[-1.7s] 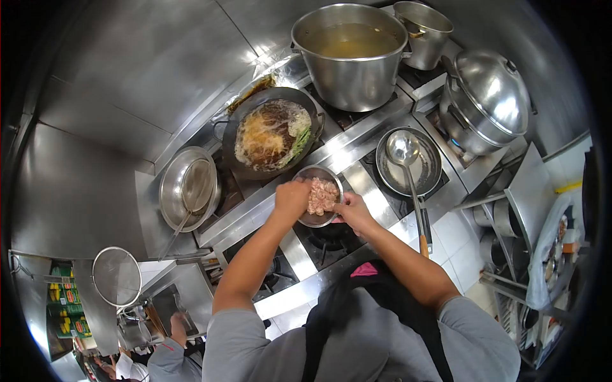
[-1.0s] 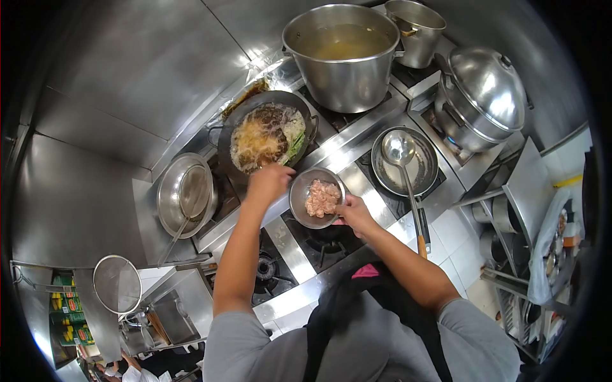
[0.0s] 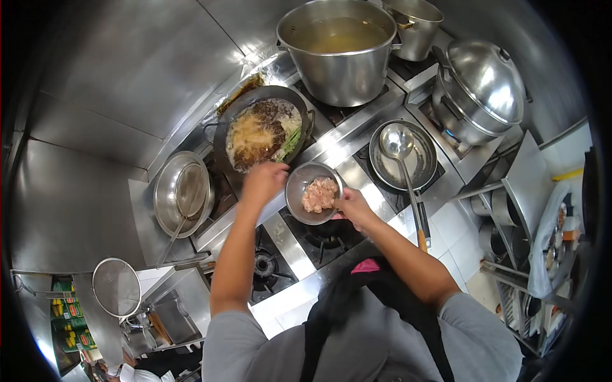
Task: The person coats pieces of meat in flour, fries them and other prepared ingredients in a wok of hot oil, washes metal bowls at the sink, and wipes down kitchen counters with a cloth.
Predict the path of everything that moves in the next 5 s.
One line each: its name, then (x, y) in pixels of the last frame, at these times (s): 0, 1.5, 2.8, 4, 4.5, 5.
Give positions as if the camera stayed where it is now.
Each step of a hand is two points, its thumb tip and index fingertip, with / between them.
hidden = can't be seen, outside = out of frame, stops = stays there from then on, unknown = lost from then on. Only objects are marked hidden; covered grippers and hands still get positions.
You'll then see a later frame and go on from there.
small steel mixing bowl: (314, 193) (314, 201) (333, 181) (336, 182) (325, 183) (318, 194)
raw meat pieces: (319, 195) hidden (337, 183) (340, 188) (337, 187) (322, 200)
left hand: (279, 172)/(280, 164) (329, 190)/(322, 185) (305, 140)/(307, 139) (273, 121)/(273, 118) (332, 183)/(332, 173) (266, 166)/(263, 159)
right hand: (330, 199)/(330, 196) (330, 206)/(341, 208) (346, 190)/(348, 190) (352, 191)/(351, 188) (341, 193)/(352, 197) (335, 203)/(333, 197)

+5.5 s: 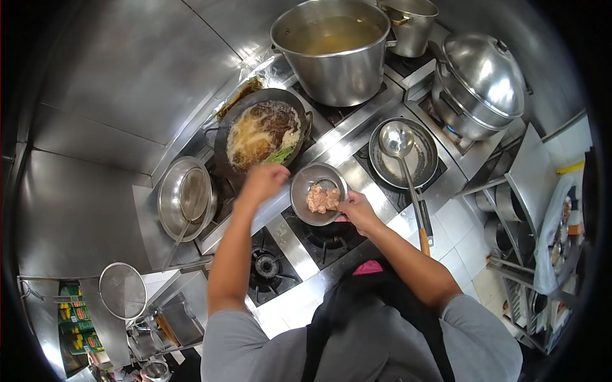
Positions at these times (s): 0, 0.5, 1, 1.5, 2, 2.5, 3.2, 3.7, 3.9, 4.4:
small steel mixing bowl: (318, 194) (309, 203) (309, 205) (310, 201) (315, 199) (318, 198) (319, 196) (325, 187) (330, 183) (336, 178)
raw meat pieces: (323, 199) (318, 205) (317, 207) (316, 208) (320, 204) (325, 203) (328, 200) (331, 193) (335, 191) (341, 185)
left hand: (278, 172)/(281, 166) (311, 197)/(305, 192) (311, 200)/(305, 195) (274, 179)/(274, 175) (288, 191)/(289, 186) (309, 205)/(306, 199) (313, 203)/(312, 196) (311, 187)/(314, 175) (303, 170)/(307, 160) (284, 135)/(286, 117)
right hand: (334, 201)/(334, 199) (327, 209)/(338, 213) (325, 210)/(337, 213) (326, 208)/(329, 207) (330, 206)/(333, 205) (331, 206)/(343, 208) (335, 203)/(344, 206) (341, 196)/(340, 192) (345, 192)/(342, 187) (352, 187)/(349, 182)

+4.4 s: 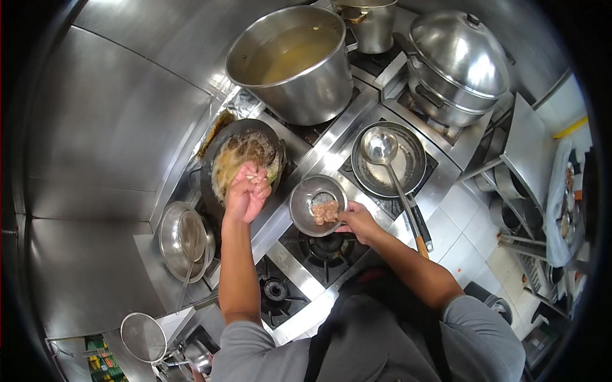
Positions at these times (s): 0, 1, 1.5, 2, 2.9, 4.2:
small steel mixing bowl: (318, 205) (316, 210) (321, 211) (312, 217) (321, 211) (309, 222)
raw meat pieces: (325, 212) (324, 214) (328, 217) (324, 219) (330, 218) (322, 225)
left hand: (253, 181)/(251, 162) (312, 207)/(311, 202) (246, 161)/(244, 160) (314, 217)/(316, 210) (259, 157)/(261, 153) (316, 231)/(319, 223)
right hand: (336, 212)/(333, 207) (331, 216)/(330, 212) (337, 217)/(334, 212) (327, 222)/(330, 222) (338, 218)/(335, 212) (330, 231)/(326, 225)

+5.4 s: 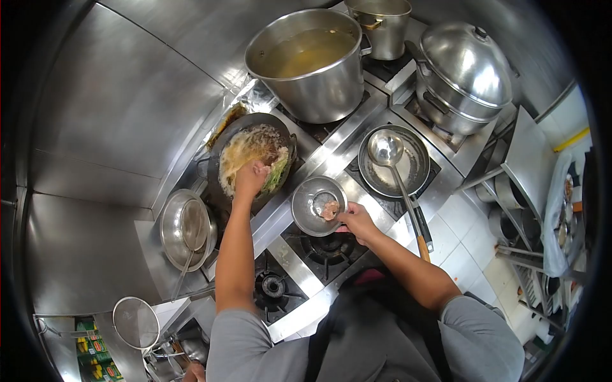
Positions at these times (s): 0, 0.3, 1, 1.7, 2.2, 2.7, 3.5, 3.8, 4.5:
small steel mixing bowl: (318, 205) (324, 202) (313, 212) (320, 218) (341, 242) (320, 285) (267, 358) (243, 363) (216, 340)
left hand: (265, 167)/(261, 167) (274, 165)/(276, 163) (250, 189)/(246, 189) (277, 182)/(275, 182) (233, 175)/(235, 166) (309, 349)/(309, 346) outside outside outside
right hand: (337, 214)/(331, 206) (341, 210)/(338, 206) (331, 219)/(329, 215) (338, 224)/(342, 224) (360, 252)/(361, 250) (340, 285)/(337, 280) (274, 356)/(270, 351) (249, 359)/(248, 356) (224, 338)/(225, 338)

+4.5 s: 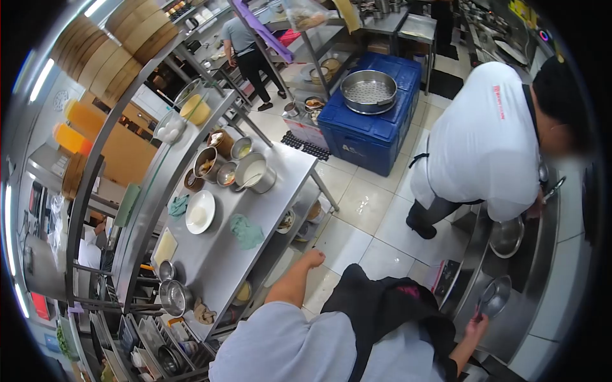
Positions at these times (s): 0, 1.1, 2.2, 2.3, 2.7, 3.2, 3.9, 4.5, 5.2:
small steel mixing bowl: (494, 297) (515, 297) (503, 297) (504, 296) (528, 268) (535, 215) (526, 200) (531, 193) (516, 284)
left hand: (323, 255)/(324, 256) (384, 210)/(384, 211) (369, 205)/(369, 206) (367, 207)/(367, 209) (415, 210)/(415, 211) (534, 198)/(537, 200) (525, 213)/(525, 218) (511, 213)/(516, 214) (501, 214)/(497, 214)
right hand: (484, 310)/(483, 309) (496, 309)/(497, 308) (484, 307)/(485, 305) (485, 307)/(486, 305) (512, 286)/(514, 285) (526, 234)/(526, 233) (525, 216)/(526, 221) (523, 212)/(521, 217) (499, 298)/(497, 303)

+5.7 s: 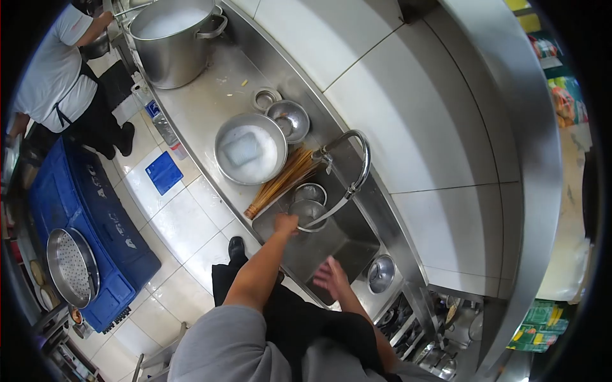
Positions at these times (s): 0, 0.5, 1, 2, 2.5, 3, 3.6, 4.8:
small steel bowl: (308, 216) (306, 217) (318, 220) (375, 266) (387, 276) (387, 276) (387, 276) hidden
small steel bowl: (310, 194) (310, 194) (310, 194) (302, 212) (304, 220) (297, 213) (327, 215) (376, 273)
left hand: (295, 217)/(294, 218) (313, 224)/(307, 204) (327, 243)/(328, 219) (297, 207)/(289, 199) (290, 224)/(283, 211) (328, 232)/(329, 215) (318, 234)/(323, 220) (330, 177)/(331, 176)
right hand: (331, 257)/(327, 257) (311, 219)/(315, 209) (326, 205)/(322, 211) (374, 278)/(377, 268) (371, 270)/(359, 273) (316, 208)/(316, 207) (334, 220)/(331, 213) (377, 284)/(377, 289)

